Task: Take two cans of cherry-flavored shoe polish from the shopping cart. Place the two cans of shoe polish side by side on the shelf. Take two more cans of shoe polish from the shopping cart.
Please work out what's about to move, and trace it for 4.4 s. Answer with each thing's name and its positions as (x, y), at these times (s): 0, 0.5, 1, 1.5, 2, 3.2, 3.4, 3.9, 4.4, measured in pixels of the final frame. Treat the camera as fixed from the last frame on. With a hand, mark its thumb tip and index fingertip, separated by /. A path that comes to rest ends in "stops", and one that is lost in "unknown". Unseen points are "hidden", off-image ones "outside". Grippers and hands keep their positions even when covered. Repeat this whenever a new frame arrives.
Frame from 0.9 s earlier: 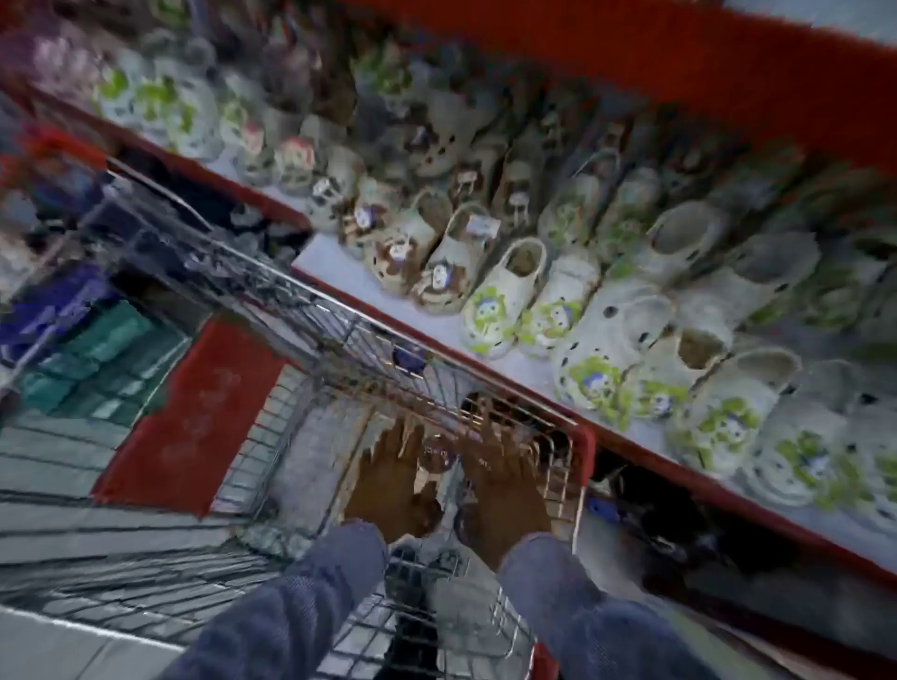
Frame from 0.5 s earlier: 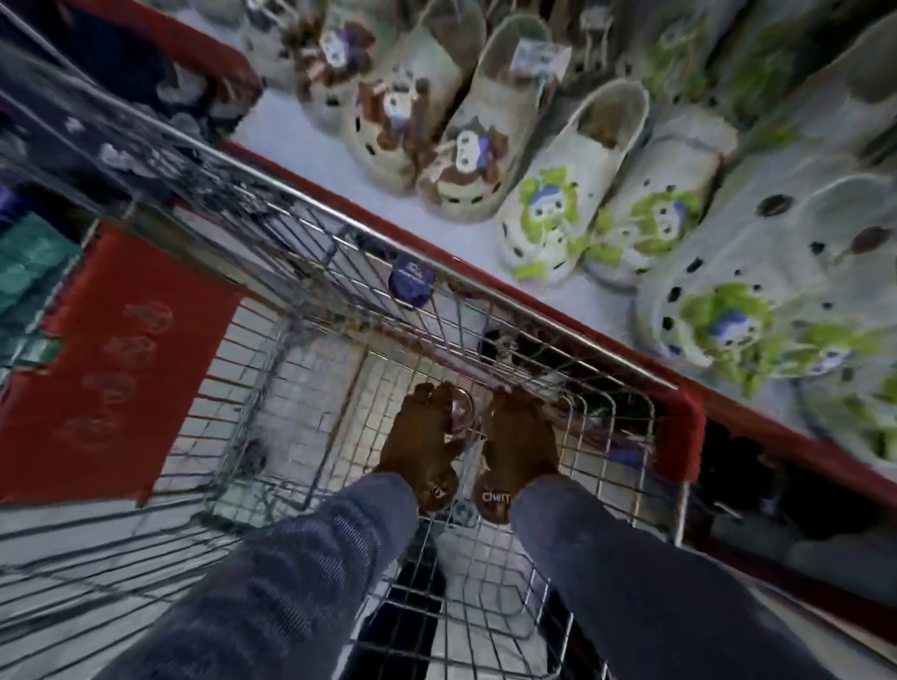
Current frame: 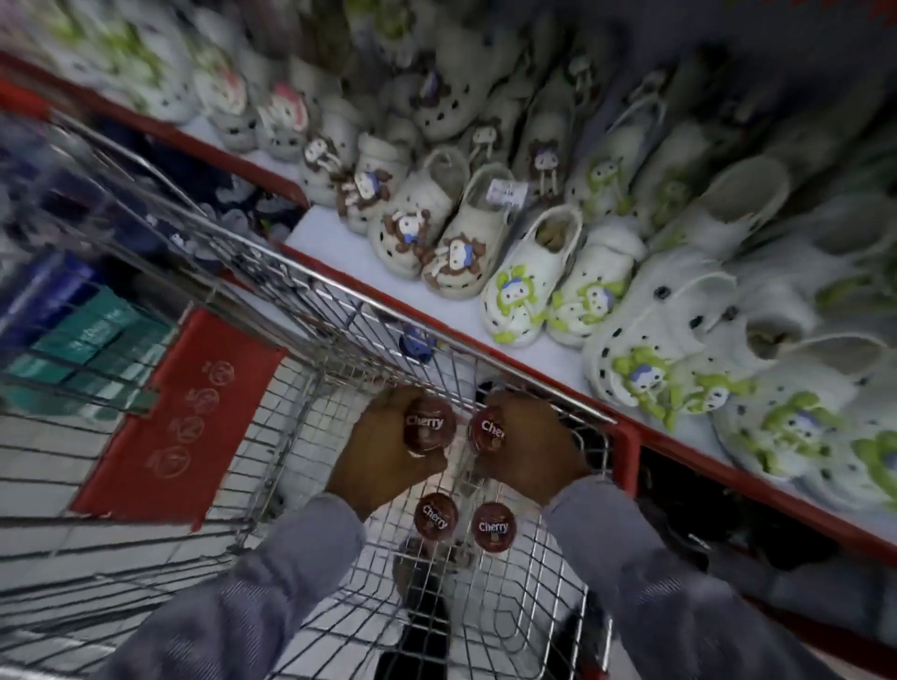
round red Cherry polish tin: (428, 425) outside hidden outside outside outside stops
round red Cherry polish tin: (491, 429) hidden hidden outside outside outside stops
round red Cherry polish tin: (436, 516) (436, 516) (436, 516) (436, 516) (436, 516) (436, 516) (438, 517) (442, 519) (436, 471)
round red Cherry polish tin: (493, 527) (493, 527) (493, 527) (493, 527) (493, 527) (493, 527) (493, 527) (482, 526) (492, 482)
left hand: (438, 465)/(439, 409) (659, 231)/outside unknown

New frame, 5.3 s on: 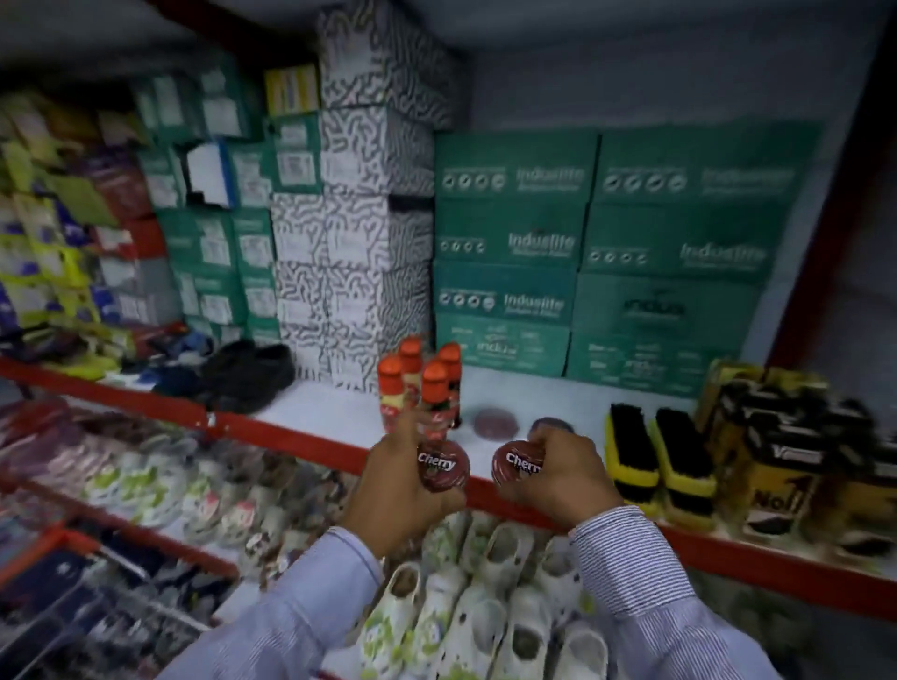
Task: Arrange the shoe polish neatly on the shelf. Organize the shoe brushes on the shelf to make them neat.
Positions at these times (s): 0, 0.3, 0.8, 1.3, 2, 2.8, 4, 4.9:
round red Cherry polish tin: (442, 465) (495, 442) (499, 451) (498, 456) (498, 456) (498, 448) hidden (498, 450)
round red Cherry polish tin: (520, 465) (546, 449) (548, 462) (549, 465) (549, 465) (544, 459) stops
left hand: (463, 502)/(439, 426) (510, 468)/(492, 414) (516, 451)/(498, 419) (517, 419)/(498, 420) (523, 422)/(496, 419) (517, 456)/(503, 439) (528, 443)/(522, 427) (639, 471)/(647, 443)
right hand: (491, 494)/(522, 452) (532, 468)/(546, 456) (535, 454)/(549, 430) (543, 423)/(547, 429) (536, 422)/(542, 427) (532, 462)/(541, 457) (575, 436)/(577, 413) (712, 480)/(683, 456)

